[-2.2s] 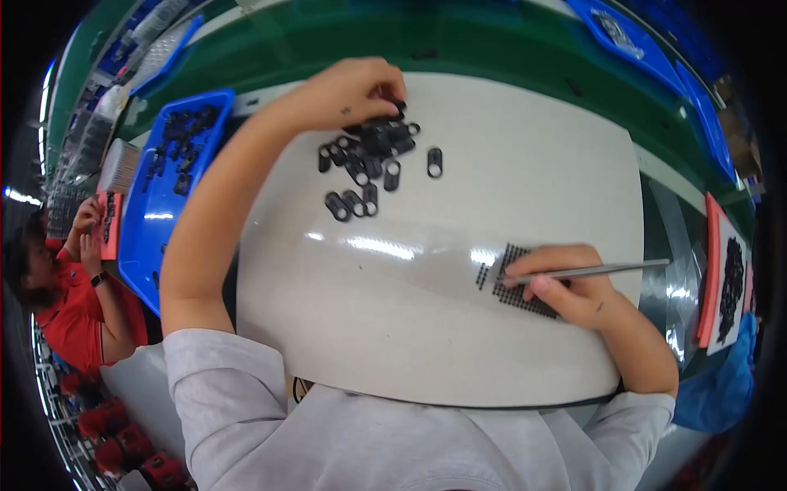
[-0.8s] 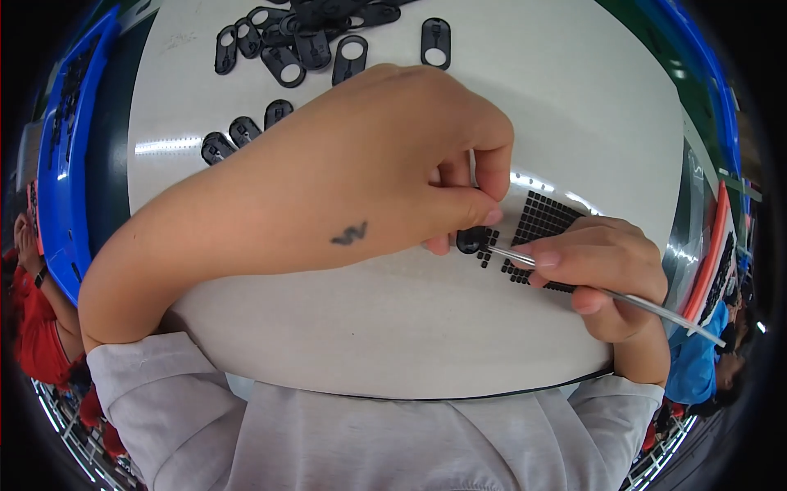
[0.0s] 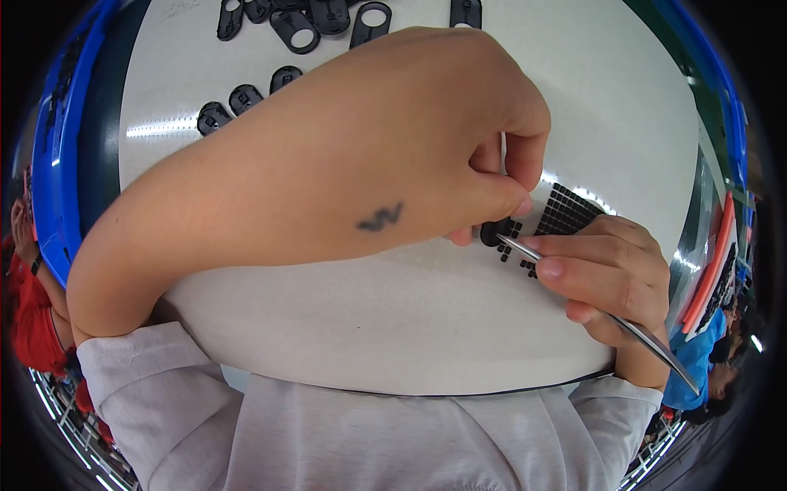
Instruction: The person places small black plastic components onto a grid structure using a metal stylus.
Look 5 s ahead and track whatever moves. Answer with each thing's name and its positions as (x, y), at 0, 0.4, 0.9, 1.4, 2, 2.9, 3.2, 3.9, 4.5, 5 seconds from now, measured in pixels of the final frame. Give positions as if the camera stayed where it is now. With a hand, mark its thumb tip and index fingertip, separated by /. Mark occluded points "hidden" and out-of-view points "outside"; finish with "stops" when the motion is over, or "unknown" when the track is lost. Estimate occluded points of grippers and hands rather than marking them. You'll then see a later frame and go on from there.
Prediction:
metal tweezers: (609, 309) (608, 308) (668, 269) (654, 268) (642, 284) (654, 285) (629, 287) (626, 287) (642, 283) (664, 211)
black oval plastic part: (496, 227) (497, 222) (517, 197) hidden hidden hidden hidden hidden hidden hidden
black oval plastic part: hidden hidden hidden hidden (611, 60) (521, 199) (528, 207) (527, 205) (542, 202) (580, 98)
left hand: (498, 196)/(491, 191) (506, 195)/(496, 192) (514, 221)/(525, 181) unknown
right hand: (568, 327)/(548, 269) (564, 321)/(547, 261) (624, 258)/(600, 238) (603, 260)/(570, 236) (590, 263)/(573, 241) (633, 294)/(598, 245) (593, 292)/(574, 238) (575, 284)/(568, 242) (587, 270)/(580, 232) (670, 209)/(639, 194)

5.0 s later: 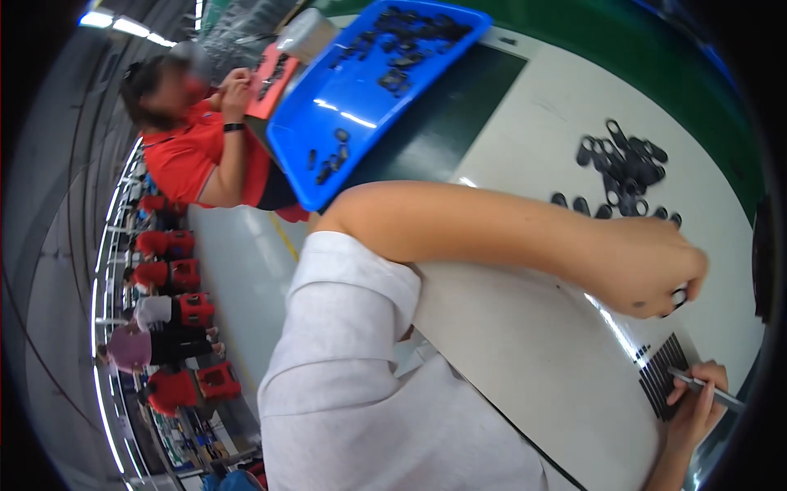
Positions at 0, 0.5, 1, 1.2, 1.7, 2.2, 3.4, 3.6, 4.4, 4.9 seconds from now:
metal tweezers: (707, 389) (697, 392) (694, 391) (698, 390) (703, 398) (708, 386) (719, 399) (722, 377) (705, 371) (715, 378)
black oval plastic part: (679, 297) hidden hidden hidden (718, 144) (718, 144) hidden hidden hidden hidden
black oval plastic part: hidden hidden hidden hidden (681, 238) (654, 290) (660, 334) (654, 331) (632, 321) (664, 297)
left hand: (663, 301)/(677, 295) (688, 125)/(682, 110) (642, 233)/(644, 215) (637, 233)/(643, 221) (653, 251)/(655, 227) (675, 290)/(666, 277) (672, 329)/(670, 323) (668, 303)/(673, 300) (631, 319)/(635, 306) (668, 297)/(669, 302)
right hand: (711, 387)/(697, 375) (692, 391)/(681, 369) (689, 386)/(678, 366) (693, 388)/(681, 372) (686, 383)/(676, 366) (690, 363)/(668, 353) (713, 395)/(697, 381) (718, 372)/(698, 362) (694, 368)/(675, 359) (707, 371)/(690, 364)

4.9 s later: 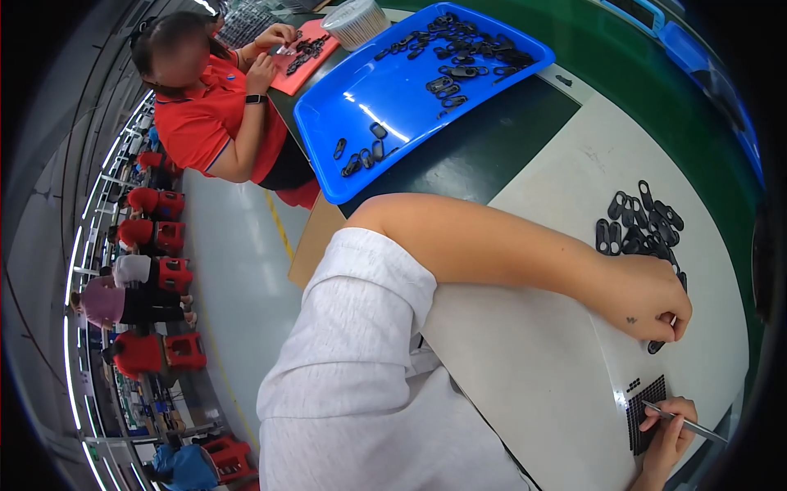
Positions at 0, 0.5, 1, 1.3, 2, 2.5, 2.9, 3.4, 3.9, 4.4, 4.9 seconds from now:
black oval plastic part: (657, 344) (655, 356) (650, 347) (639, 374) (629, 379) (625, 371) stops
left hand: (660, 344)/(659, 349) (663, 350)/(662, 355) (661, 338)/(659, 339) (643, 373)/(640, 372) (639, 371)/(638, 372) (635, 363)/(629, 362) stops
right hand: (681, 415)/(665, 406) (674, 424)/(660, 416) (670, 425)/(658, 419) (666, 430)/(655, 422) (670, 426)/(657, 416) (676, 422)/(665, 403) stops

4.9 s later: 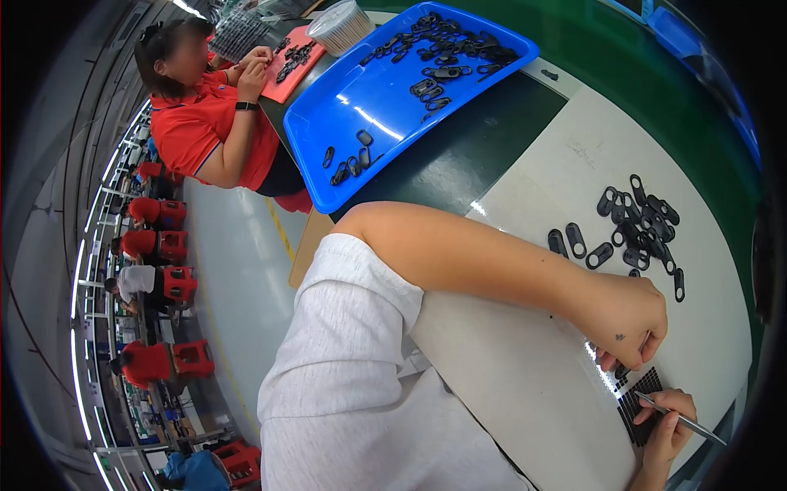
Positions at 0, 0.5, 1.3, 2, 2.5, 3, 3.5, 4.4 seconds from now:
metal tweezers: (682, 419) (676, 427) (674, 424) (648, 423) (639, 424) (638, 429) (635, 425) (679, 426)
black oval plastic part: (621, 369) (620, 371) (608, 369) (596, 368) (596, 369) (601, 373) (601, 371) hidden
right hand: (673, 418)/(658, 401) (667, 423)/(656, 404) (662, 419)/(652, 401) (624, 414)/(628, 394) (619, 411)/(617, 391) (608, 414)/(620, 390) (613, 413)/(621, 390) (658, 406)/(645, 399)

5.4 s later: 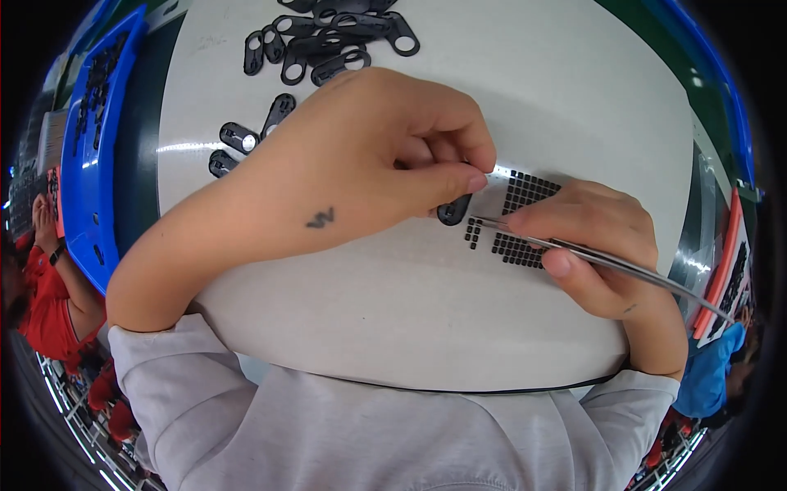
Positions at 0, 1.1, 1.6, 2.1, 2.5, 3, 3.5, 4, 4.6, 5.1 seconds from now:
metal tweezers: (605, 260) (588, 277) (588, 278) (637, 245) (620, 236) (639, 253) (623, 256) (611, 265) (626, 233) (602, 275)
black oval plastic part: (454, 206) (472, 208) (473, 208) outside outside stops
black oval plastic part: hidden hidden hidden hidden hidden outside (494, 139) (474, 163) (473, 210) (476, 208)
left hand: (467, 178)/(467, 170) (481, 172)/(460, 166) (480, 175)/(468, 167) outside outside outside (473, 138)/(510, 128) (474, 167)/(471, 155) (475, 205)/(466, 188) (477, 199)/(467, 183)
right hand: (545, 259)/(524, 228) (540, 280)/(518, 234) (532, 278)/(518, 235) (579, 244)/(545, 221) (554, 229)/(520, 222) (568, 231)/(545, 213) (549, 247)/(534, 225) (545, 258)/(532, 233) (605, 249)/(561, 233) (554, 287)/(529, 247)

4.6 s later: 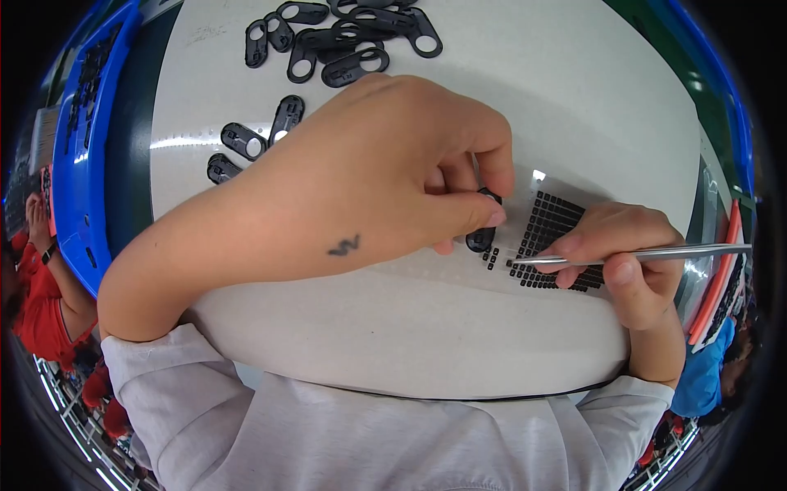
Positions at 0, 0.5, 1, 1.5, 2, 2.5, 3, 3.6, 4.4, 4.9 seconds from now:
metal tweezers: (637, 254) (612, 296) (608, 301) (609, 289) (654, 270) (647, 260) (635, 269) (619, 293) (618, 283) (617, 284)
black oval plastic part: (483, 223) (487, 222) (482, 220) (476, 217) (471, 75) outside hidden hidden hidden hidden
black oval plastic part: hidden hidden hidden hidden hidden hidden outside (486, 188) stops
left hand: (486, 218)/(477, 200) (488, 213)/(477, 194) (487, 206)/(478, 191) (482, 204)/(482, 178) (437, 96)/(465, 57) outside outside (486, 189)/(481, 163) (489, 187)/(482, 171) (488, 186)/(479, 172)
right hand: (616, 270)/(571, 250) (564, 306)/(540, 264) (553, 303)/(535, 258) (549, 286)/(529, 253) (585, 264)/(567, 237) (582, 261)/(543, 240) (567, 263)/(538, 242) (554, 278)/(533, 253) (574, 276)/(539, 236) (572, 273)/(537, 234)

